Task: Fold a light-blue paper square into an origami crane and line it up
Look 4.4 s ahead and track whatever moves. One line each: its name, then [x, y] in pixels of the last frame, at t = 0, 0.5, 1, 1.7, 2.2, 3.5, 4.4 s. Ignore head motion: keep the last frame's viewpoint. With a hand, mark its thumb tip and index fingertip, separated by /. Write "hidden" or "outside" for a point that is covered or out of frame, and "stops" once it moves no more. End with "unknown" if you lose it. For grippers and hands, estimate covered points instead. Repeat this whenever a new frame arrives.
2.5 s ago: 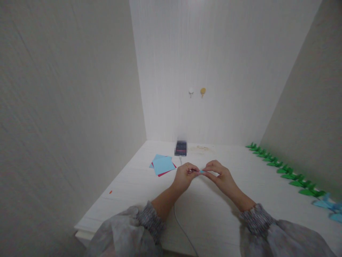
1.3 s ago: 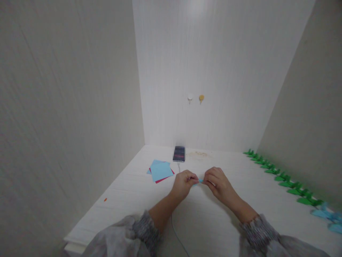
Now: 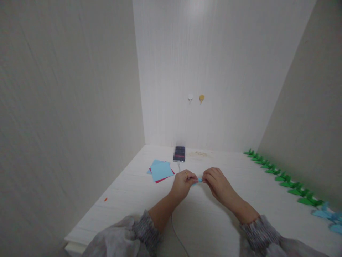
light-blue origami crane: [200, 179] [200, 179] [200, 179] [201, 180] [201, 180] [196, 185] [198, 180]
left hand: [197, 180]/[199, 181] [198, 180]/[199, 181] [198, 180]/[199, 181] [198, 182]/[199, 180] [199, 181]/[200, 181] [199, 182]/[199, 181] [199, 180]/[193, 175]

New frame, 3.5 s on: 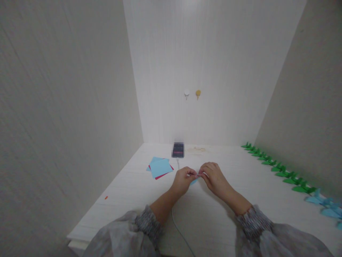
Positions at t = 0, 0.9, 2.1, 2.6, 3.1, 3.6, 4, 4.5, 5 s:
light-blue origami crane: [195, 179] [196, 174] stops
left hand: [197, 176]/[197, 175] [197, 173]/[192, 169] [197, 175]/[186, 167] [196, 173]/[195, 172] [196, 172]/[193, 169] [196, 174]/[195, 168] [197, 174]/[193, 168] [197, 175]/[195, 172] [195, 174]/[195, 173]

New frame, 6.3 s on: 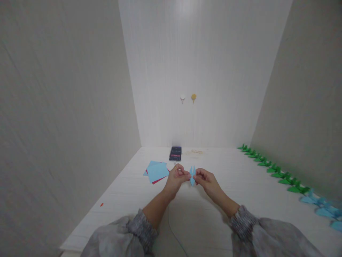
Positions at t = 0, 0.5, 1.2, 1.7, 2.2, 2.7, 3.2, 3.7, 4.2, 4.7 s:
light-blue origami crane: [192, 176] [192, 176] [192, 176] [192, 177] [193, 181] [194, 183] [193, 185] [192, 183] stops
left hand: [191, 177]/[184, 172] [193, 178]/[183, 170] [193, 177]/[183, 171] [192, 177]/[187, 172] [194, 180]/[196, 179] [195, 181]/[197, 182] [196, 183]/[195, 181] [195, 180]/[193, 178] [194, 178]/[193, 175] [194, 178]/[194, 177]
right hand: [194, 176]/[194, 178] [193, 177]/[195, 178] [193, 176]/[194, 178] [197, 173]/[195, 173] [198, 175]/[195, 172] [198, 179]/[196, 174] [199, 180]/[198, 179] [198, 180]/[196, 181] [199, 180]/[193, 178] [198, 183]/[194, 179]

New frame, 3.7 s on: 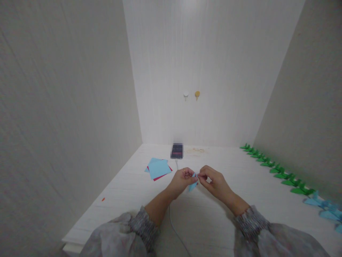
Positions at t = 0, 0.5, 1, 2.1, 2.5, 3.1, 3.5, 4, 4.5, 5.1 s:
left hand: [198, 179]/[195, 176] [197, 176]/[195, 174] [196, 176]/[196, 175] [195, 178]/[198, 178] [195, 177]/[197, 178] [195, 180]/[199, 181] [195, 180]/[200, 181] [196, 178]/[197, 178] stops
right hand: [200, 178]/[199, 179] [201, 178]/[196, 176] [201, 181]/[196, 178] [199, 178]/[199, 182] [200, 178]/[199, 180] [200, 180]/[199, 185] [200, 180]/[201, 186] [199, 176]/[199, 181] stops

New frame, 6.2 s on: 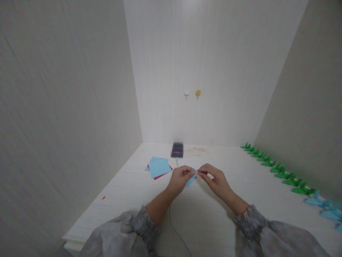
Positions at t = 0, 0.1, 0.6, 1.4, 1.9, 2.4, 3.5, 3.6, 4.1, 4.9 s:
light-blue origami crane: [192, 178] [192, 178] [192, 179] [191, 177] [192, 177] [194, 177] [198, 171] stops
left hand: [195, 172]/[196, 173] [196, 173]/[196, 173] [197, 173]/[196, 174] [194, 170]/[195, 173] [195, 171]/[189, 168] [199, 179]/[189, 168] [197, 175]/[194, 176] [197, 175]/[195, 176] [198, 176]/[197, 178] [198, 180]/[196, 179]

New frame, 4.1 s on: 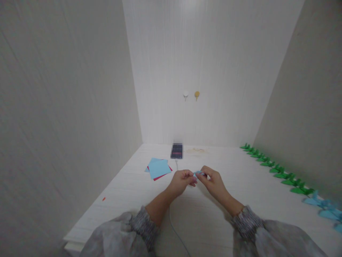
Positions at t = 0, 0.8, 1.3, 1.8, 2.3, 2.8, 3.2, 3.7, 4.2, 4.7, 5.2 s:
light-blue origami crane: [198, 173] [198, 173] [199, 173] [195, 175] [194, 180] [194, 178] [195, 177] [194, 176] [193, 176] [191, 172] [190, 170]
left hand: [197, 177]/[196, 179] [197, 181]/[195, 180] [196, 181]/[194, 180] [193, 175]/[193, 178] [191, 178]/[190, 181] [192, 177]/[191, 180] [190, 175]/[190, 179] [189, 174]/[189, 178] [188, 173]/[188, 178] [186, 169]/[187, 173] [187, 169]/[187, 173]
right hand: [198, 174]/[200, 180] [200, 171]/[203, 177] [200, 171]/[203, 177] [201, 171]/[199, 175] [197, 176]/[198, 186] [198, 178]/[200, 184] [201, 179]/[201, 182] [200, 180]/[201, 182] [200, 175]/[199, 182] [203, 171]/[201, 177] [199, 174]/[197, 168]

